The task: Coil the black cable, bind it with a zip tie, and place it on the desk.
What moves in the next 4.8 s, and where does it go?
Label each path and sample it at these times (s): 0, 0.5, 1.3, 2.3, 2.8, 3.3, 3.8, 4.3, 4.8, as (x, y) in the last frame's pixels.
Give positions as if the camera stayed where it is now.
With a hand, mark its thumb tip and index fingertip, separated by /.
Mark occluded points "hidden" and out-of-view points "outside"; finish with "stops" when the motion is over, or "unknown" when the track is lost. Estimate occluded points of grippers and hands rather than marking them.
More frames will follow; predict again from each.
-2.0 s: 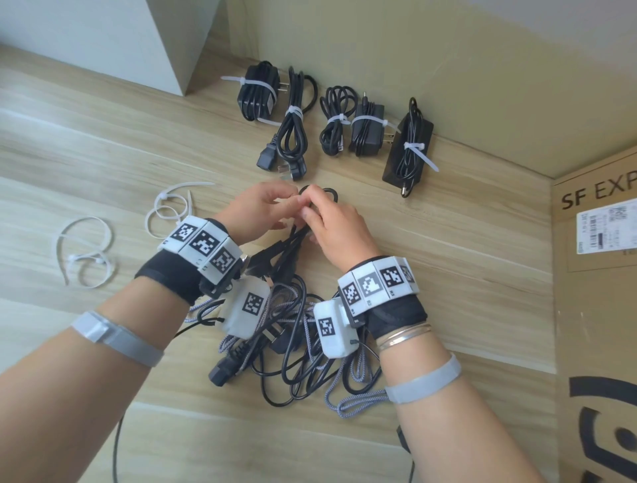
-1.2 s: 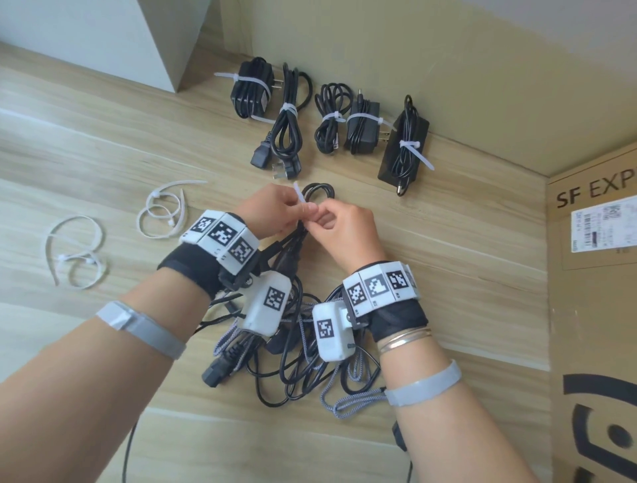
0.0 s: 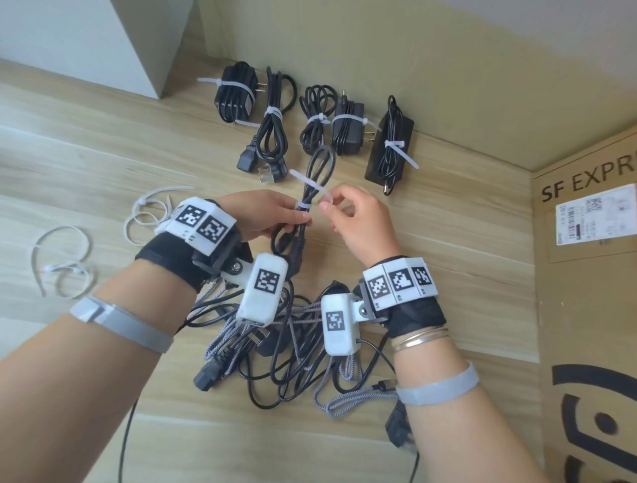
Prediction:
black power cable with round three-pin plug: (304, 209) (300, 211) (312, 213) (320, 205) (347, 212) (373, 206) (418, 196) (453, 183) (426, 169)
white zip tie: (312, 189) (310, 196) (319, 209) (319, 196) (348, 202) (372, 198) (419, 186) (454, 175) (428, 159)
left hand: (307, 218)/(309, 231) (312, 216)/(308, 220) (319, 213)/(321, 227) (316, 196)/(323, 215) (322, 203)/(311, 225) (351, 208)/(347, 216) (409, 197)/(409, 205) (446, 197)/(450, 170) (423, 189)/(436, 163)
right hand: (323, 198)/(322, 205) (326, 190)/(321, 203) (335, 204)/(336, 210) (303, 215)/(313, 233) (340, 213)/(338, 233) (370, 208)/(364, 229) (415, 196)/(400, 214) (458, 194)/(436, 190) (435, 184)/(424, 169)

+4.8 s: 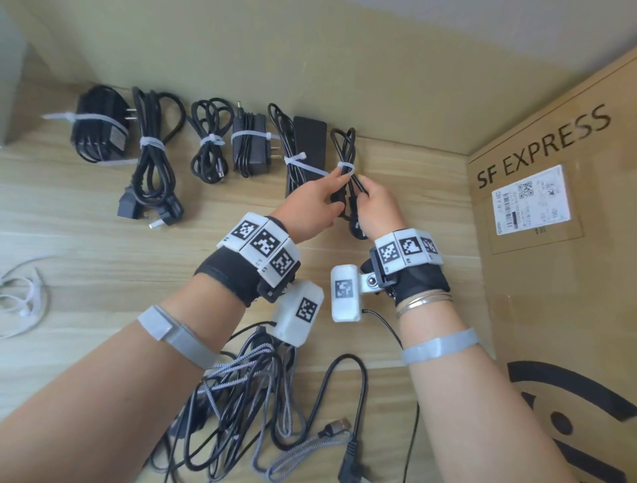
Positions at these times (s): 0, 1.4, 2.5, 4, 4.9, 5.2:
black power cable with round three-pin plug: (347, 177) (331, 188) stops
white zip tie: (345, 167) (330, 175) stops
thick black power cable: (244, 408) (244, 408) (244, 343) (220, 239) (211, 239) (199, 234)
grey braided cable: (259, 398) (259, 398) (249, 340) (210, 305) (169, 359) (173, 332)
left hand: (340, 206)/(352, 172) (246, 265)/(277, 263) (186, 316)/(201, 319) (172, 238)/(183, 262) (211, 245)/(199, 249) (188, 222)/(182, 243)
right hand: (359, 192)/(348, 175) (279, 260)/(260, 263) (238, 325)/(257, 318) (245, 225)/(235, 234) (190, 281)/(192, 306) (239, 275)/(218, 272)

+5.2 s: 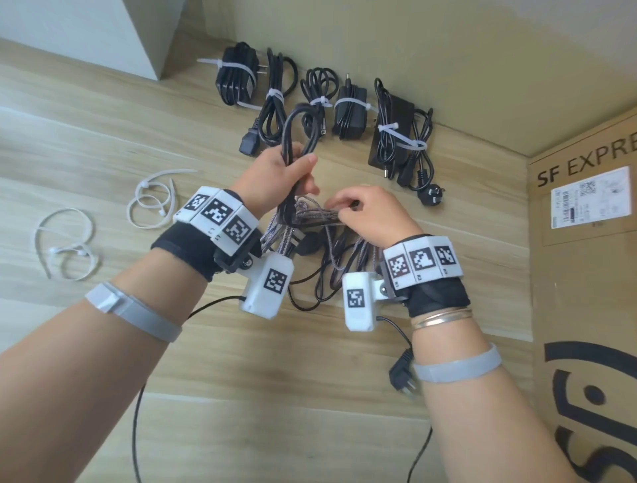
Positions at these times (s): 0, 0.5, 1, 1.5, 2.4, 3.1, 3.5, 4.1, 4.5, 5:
thick black power cable: (297, 179) (336, 195) (355, 199) (328, 177) (356, 203) (362, 209) (361, 205) (323, 179) (250, 175) (141, 172)
white zip tie: (157, 185) (157, 185) (157, 185) (157, 185) (157, 185) (157, 185) (157, 185) (157, 185) (157, 185) (180, 186)
grey braided cable: (320, 221) (355, 242) (355, 242) (355, 242) (355, 242) (355, 242) (355, 242) (348, 243) (270, 224) (363, 222)
left hand: (315, 155)/(312, 169) (361, 199)/(346, 203) (369, 219)/(351, 235) (349, 172)/(341, 189) (381, 234)/(376, 227) (372, 235)/(364, 235) (367, 231)/(371, 225) (341, 176)/(334, 207) (275, 173)/(265, 200) (189, 168)/(177, 192)
right hand: (338, 211)/(320, 206) (373, 182)/(367, 202) (376, 180)/(361, 184) (364, 243)/(366, 243) (388, 176)/(387, 191) (371, 224)/(370, 215) (351, 280)/(345, 248) (332, 218)/(337, 229) (281, 179)/(266, 186) (189, 213)/(171, 216)

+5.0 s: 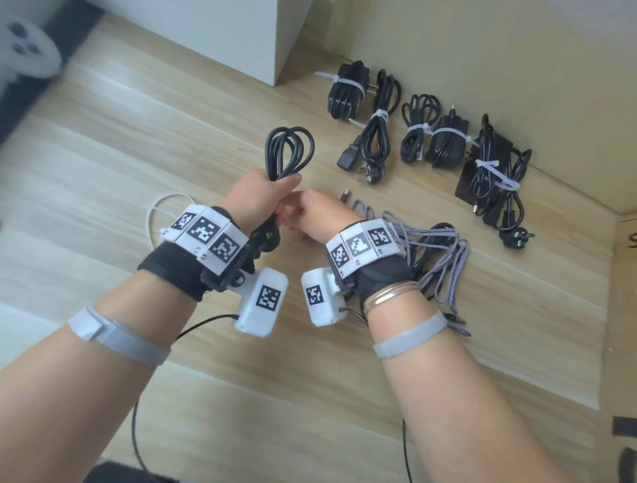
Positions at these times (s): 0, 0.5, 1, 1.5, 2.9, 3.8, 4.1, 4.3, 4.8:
thick black power cable: (279, 179) (279, 178) (328, 187) (361, 218) (370, 247) (358, 240) stops
white zip tie: (284, 191) (302, 194) (357, 184) (388, 218) (397, 215) (383, 218) stops
left hand: (298, 176)/(287, 198) (298, 170)/(285, 189) (354, 179)/(348, 198) (378, 225)/(363, 210) (393, 215)/(394, 217) (367, 218)/(373, 223) stops
right hand: (285, 217)/(270, 217) (317, 199)/(315, 201) (353, 215)/(354, 214) (382, 238)/(397, 222) (391, 220)/(381, 235) (390, 222)/(383, 227) (389, 222)/(381, 228) (392, 221)/(385, 230) (394, 220)/(386, 230)

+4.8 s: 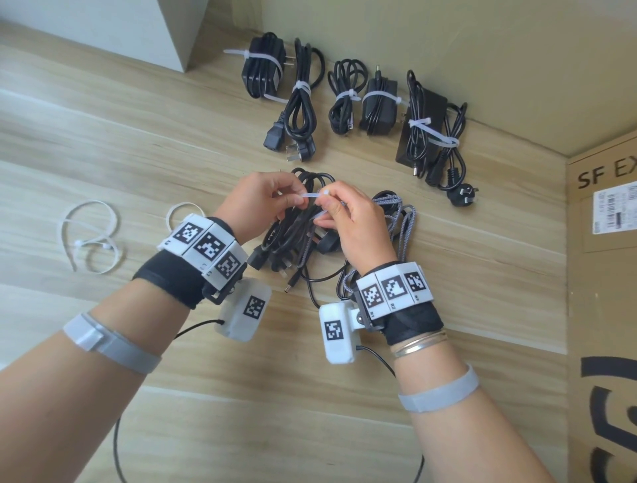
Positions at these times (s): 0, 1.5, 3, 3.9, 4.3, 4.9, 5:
thick black power cable: (294, 221) (301, 225) (354, 178) (365, 197) (362, 206) stops
white zip tie: (314, 195) (338, 207) (356, 173) (368, 188) (364, 200) stops
left hand: (300, 198)/(304, 202) (318, 212)/(316, 210) (355, 171)/(341, 171) (349, 179)/(350, 193) (351, 192)/(353, 197) (341, 189)/(341, 195) (342, 189)/(341, 194)
right hand: (325, 194)/(319, 206) (362, 205)/(361, 229) (354, 172)/(340, 198) (372, 190)/(355, 188) (371, 202)/(364, 188) stops

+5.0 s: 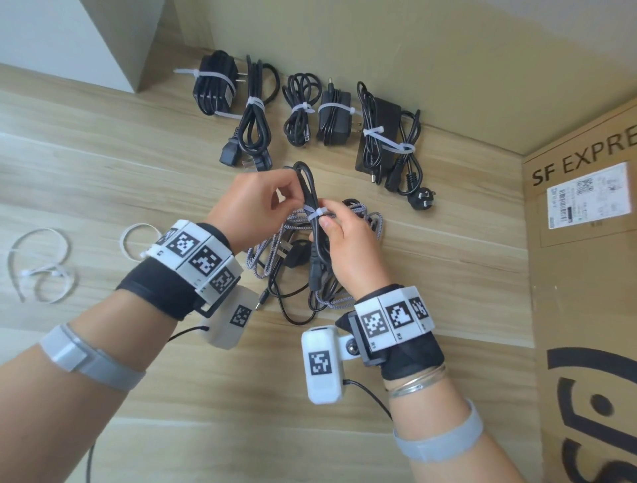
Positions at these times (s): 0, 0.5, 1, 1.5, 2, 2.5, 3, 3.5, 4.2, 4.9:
thick black power cable: (315, 219) (317, 220) (319, 220) (319, 221) (327, 217) (321, 216) (329, 214) (348, 220) (435, 233) (463, 166)
white zip tie: (315, 212) (317, 213) (319, 213) (319, 215) (328, 209) (329, 211) (340, 208) (363, 209) (446, 220) (470, 156)
left hand: (295, 201)/(294, 206) (302, 205)/(302, 210) (298, 201)/(302, 205) (300, 205)/(303, 208) (308, 183)/(301, 183) (317, 207)/(312, 214) (348, 210)/(312, 229) (356, 217)/(338, 227) (452, 221)/(434, 229) (458, 174)/(464, 160)
right hand: (325, 215)/(318, 198) (328, 214)/(322, 197) (331, 215)/(324, 197) (332, 215)/(324, 198) (340, 214)/(333, 192) (333, 214)/(329, 182) (333, 217)/(363, 184) (357, 215)/(368, 194) (438, 221)/(447, 218) (463, 178)/(467, 151)

